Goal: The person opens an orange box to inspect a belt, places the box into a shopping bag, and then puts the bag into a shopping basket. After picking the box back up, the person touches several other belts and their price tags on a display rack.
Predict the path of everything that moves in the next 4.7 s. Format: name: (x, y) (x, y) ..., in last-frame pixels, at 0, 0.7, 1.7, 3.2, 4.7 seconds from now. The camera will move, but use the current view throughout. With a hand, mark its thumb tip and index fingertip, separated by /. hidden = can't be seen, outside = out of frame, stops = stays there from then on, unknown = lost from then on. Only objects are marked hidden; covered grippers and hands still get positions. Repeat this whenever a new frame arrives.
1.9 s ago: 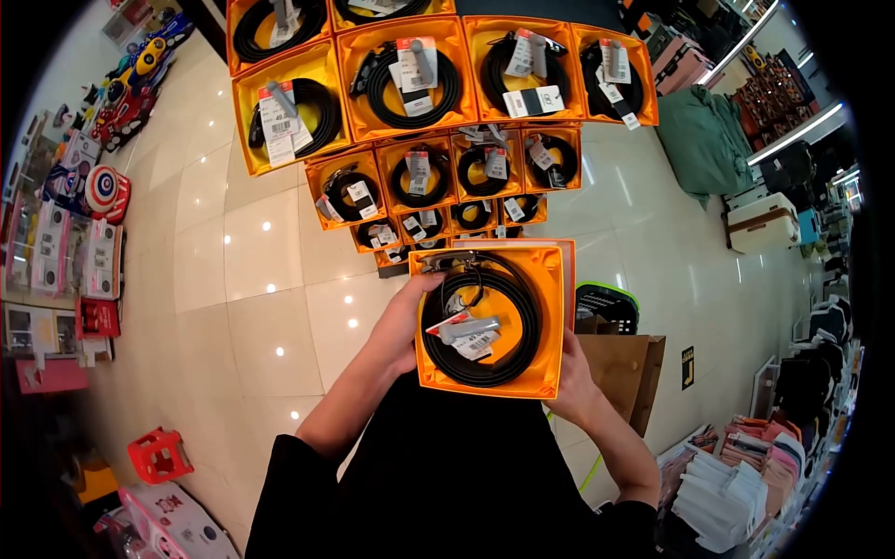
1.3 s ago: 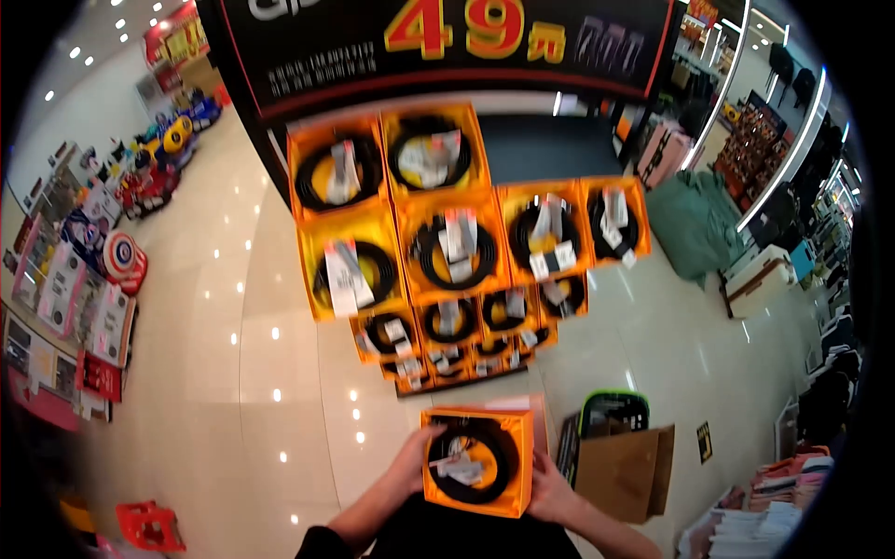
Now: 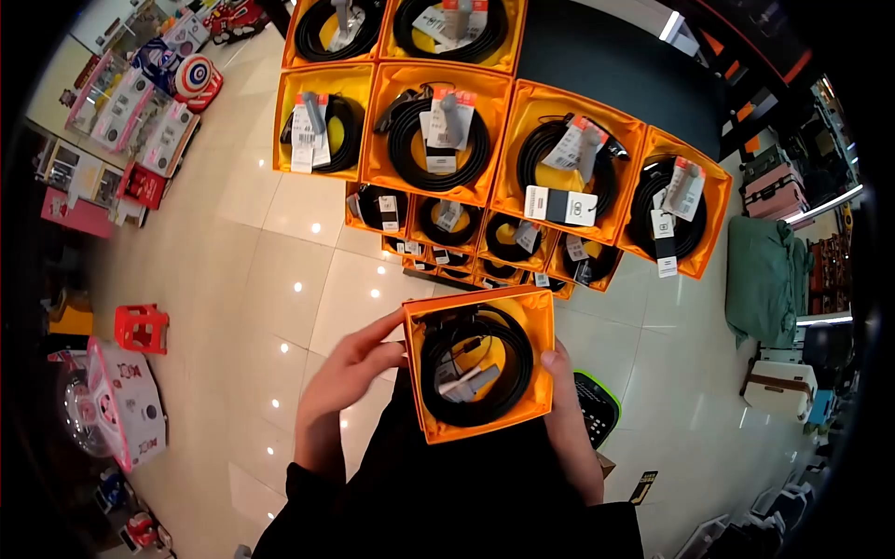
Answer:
orange box with coiled black belt: (481, 365) (414, 327) (419, 333) (442, 348) (630, 62)
left hand: (403, 346)/(410, 304) (363, 289)/(363, 254) (400, 320)/(410, 305) (396, 327)/(403, 311) (520, 252)/(525, 181)
right hand: (541, 353)/(523, 312) (470, 324)/(467, 303) (477, 326)/(474, 307) (490, 341)/(493, 308) (715, 101)/(689, 114)

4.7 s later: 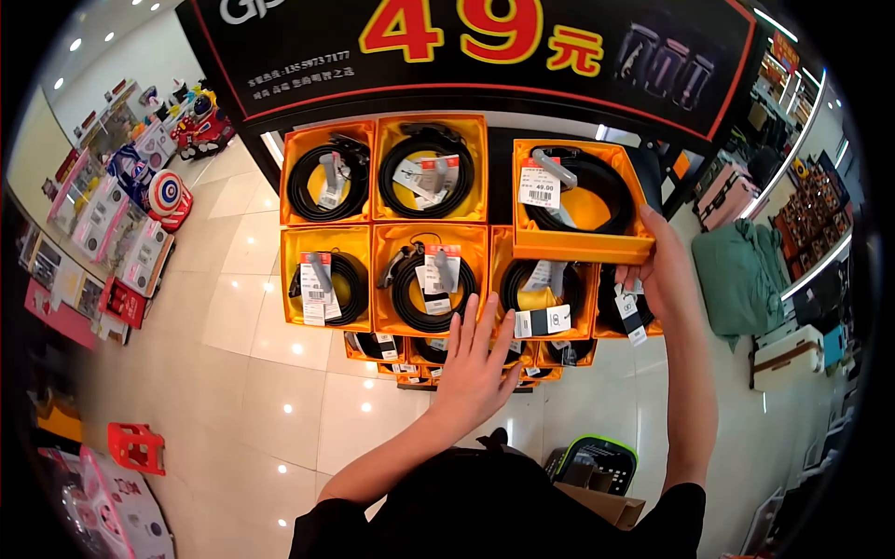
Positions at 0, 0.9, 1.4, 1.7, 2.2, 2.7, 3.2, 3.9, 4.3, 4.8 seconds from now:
orange box with coiled black belt: (580, 198) (543, 173) stops
brown paper shopping bag: (604, 504) (604, 504) (604, 504) (604, 504) (604, 504) (640, 553) (609, 550) (641, 550) (638, 545) (609, 548)
left hand: (517, 366)/(512, 314) (515, 369)/(507, 315) (508, 365)/(506, 323) (482, 406)/(485, 383) (413, 437)/(411, 428) (487, 462)/(489, 453) (606, 514)/(606, 501) outside/(607, 553) outside outside
right hand: (650, 206)/(630, 223) (594, 185)/(593, 187) (642, 225)/(640, 205) (637, 437)/(632, 420) (556, 546)/(548, 543) outside outside outside outside (533, 551)/(540, 550)

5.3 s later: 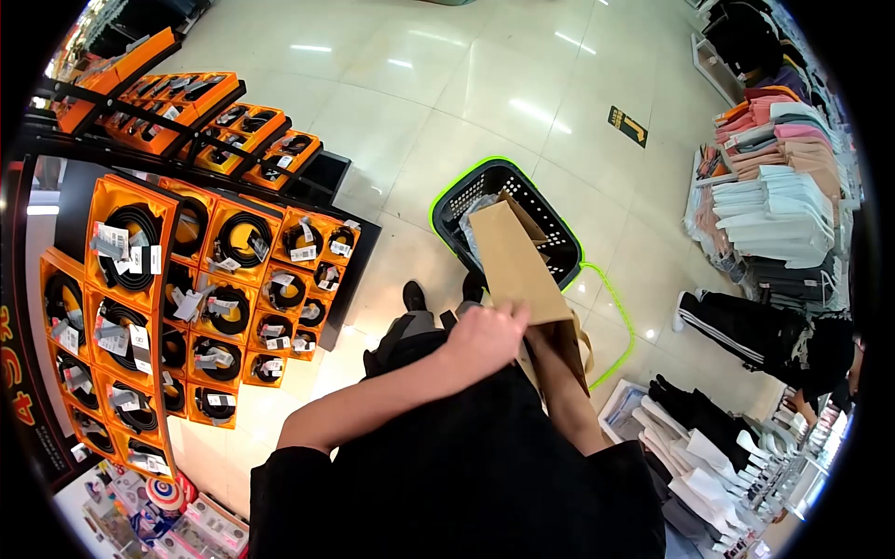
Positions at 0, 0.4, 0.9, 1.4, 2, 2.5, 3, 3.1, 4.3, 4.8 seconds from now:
orange box with coiled black belt: hidden (556, 306) (628, 327) (571, 295) (380, 409) (381, 507) (376, 486) (377, 484) (321, 455) (313, 461)
orange box lid with black lettering: hidden (567, 300) (613, 328) (571, 295) (380, 409) (382, 508) (378, 486) (379, 484) (442, 349) (405, 352)
brown paper shopping bag: (522, 277) (502, 242) (519, 269) (481, 225) stops
left hand: (510, 325)/(518, 307) (475, 259)/(478, 251) (481, 220)/(478, 226) (516, 240)/(517, 233) (336, 456)/(326, 401) (312, 503)/(319, 464) (315, 475)/(327, 462) (314, 473)/(329, 459) (287, 468)/(289, 447) (281, 472)/(284, 453)
right hand: (512, 297)/(522, 279) (566, 335)/(588, 328) (607, 355)/(628, 354) (588, 319)/(594, 296) (426, 412)/(407, 367) (345, 477)/(338, 471) (338, 462)/(346, 443) (344, 463)/(346, 442) (528, 429)/(536, 354) (462, 366)/(435, 346)

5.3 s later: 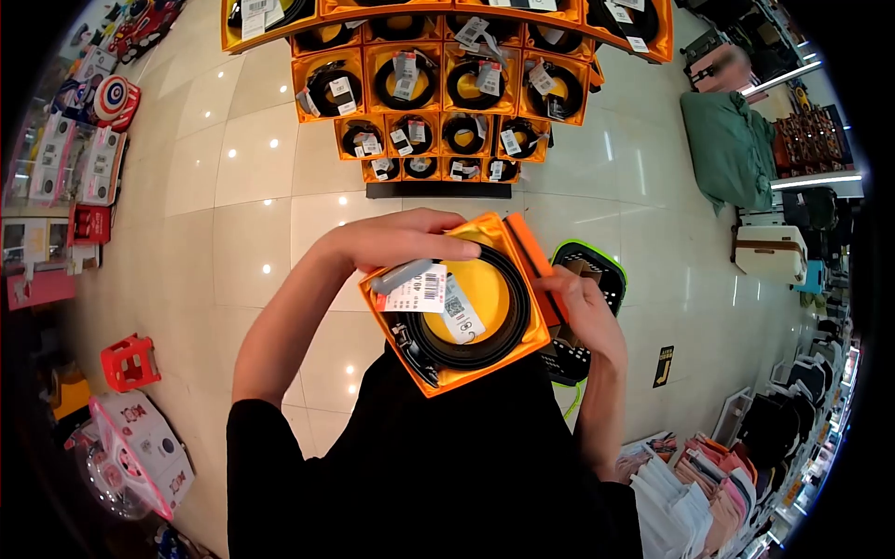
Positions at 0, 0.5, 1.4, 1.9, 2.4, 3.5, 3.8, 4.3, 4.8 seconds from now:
orange box with coiled black belt: (457, 303) (482, 280) (506, 216) (506, 217) (506, 200) (497, 258) (497, 269) (520, 278) (551, 299)
orange box lid with black lettering: (533, 260) hidden hidden hidden (588, 178) (599, 204) (554, 188) (549, 214) hidden
left hand: (479, 251)/(478, 251) (487, 176)/(482, 192) (485, 174)/(515, 153) (418, 234)/(375, 186) (462, 222)/(459, 195) (425, 181)/(466, 192) (437, 196)/(470, 202) (484, 222)/(494, 215) (512, 238)/(517, 235)
right hand: (558, 273)/(534, 283) (534, 258)/(520, 276) (558, 214)/(530, 219) (567, 223)/(535, 228) (575, 235)/(554, 238) (560, 331)/(542, 304) (547, 337)/(528, 313) (578, 293)/(587, 243) (596, 307)/(596, 260)

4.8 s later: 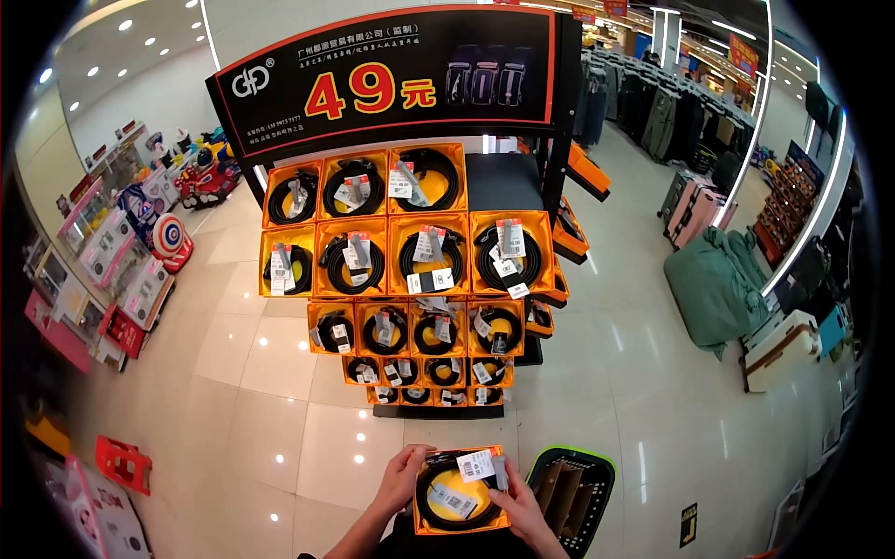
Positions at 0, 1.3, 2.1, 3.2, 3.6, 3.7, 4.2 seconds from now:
orange box with coiled black belt: (460, 491) (504, 171) stops
left hand: (421, 449)/(432, 448) (471, 266)/(468, 223) (498, 233)/(488, 193) (481, 269)/(484, 250) (367, 431)/(369, 433) (345, 430)/(346, 437) (332, 463)/(340, 469)
right hand: (489, 494)/(502, 462) (542, 169)/(537, 179) (543, 182)/(548, 200) (594, 243)/(586, 262) outside outside outside

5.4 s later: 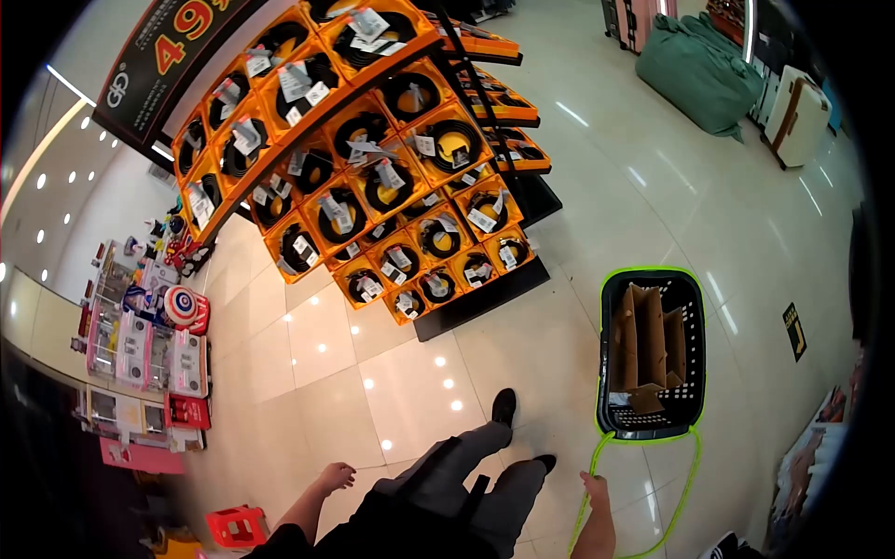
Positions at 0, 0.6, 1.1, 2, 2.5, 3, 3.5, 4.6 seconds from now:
brown paper shopping bag: (640, 342) (624, 368) (637, 368) (604, 207) (614, 181) (631, 175) (608, 204) (621, 194)
black shopping basket with green handle: (650, 354) (546, 507) (589, 491) (569, 133) (600, 105) (643, 93) (628, 147) (659, 121)
left hand: (349, 471)/(355, 473) (390, 458)/(395, 460) (389, 460)/(393, 460) (572, 356)/(598, 326) (612, 277)/(615, 273) (731, 272)/(706, 279) (720, 272)/(690, 298) (703, 357)/(662, 366)
right hand: (578, 474)/(587, 478) outside outside (588, 352)/(602, 342) (698, 252)/(703, 273) (759, 214)/(767, 240) (735, 230)/(746, 246) (726, 341)/(733, 330)

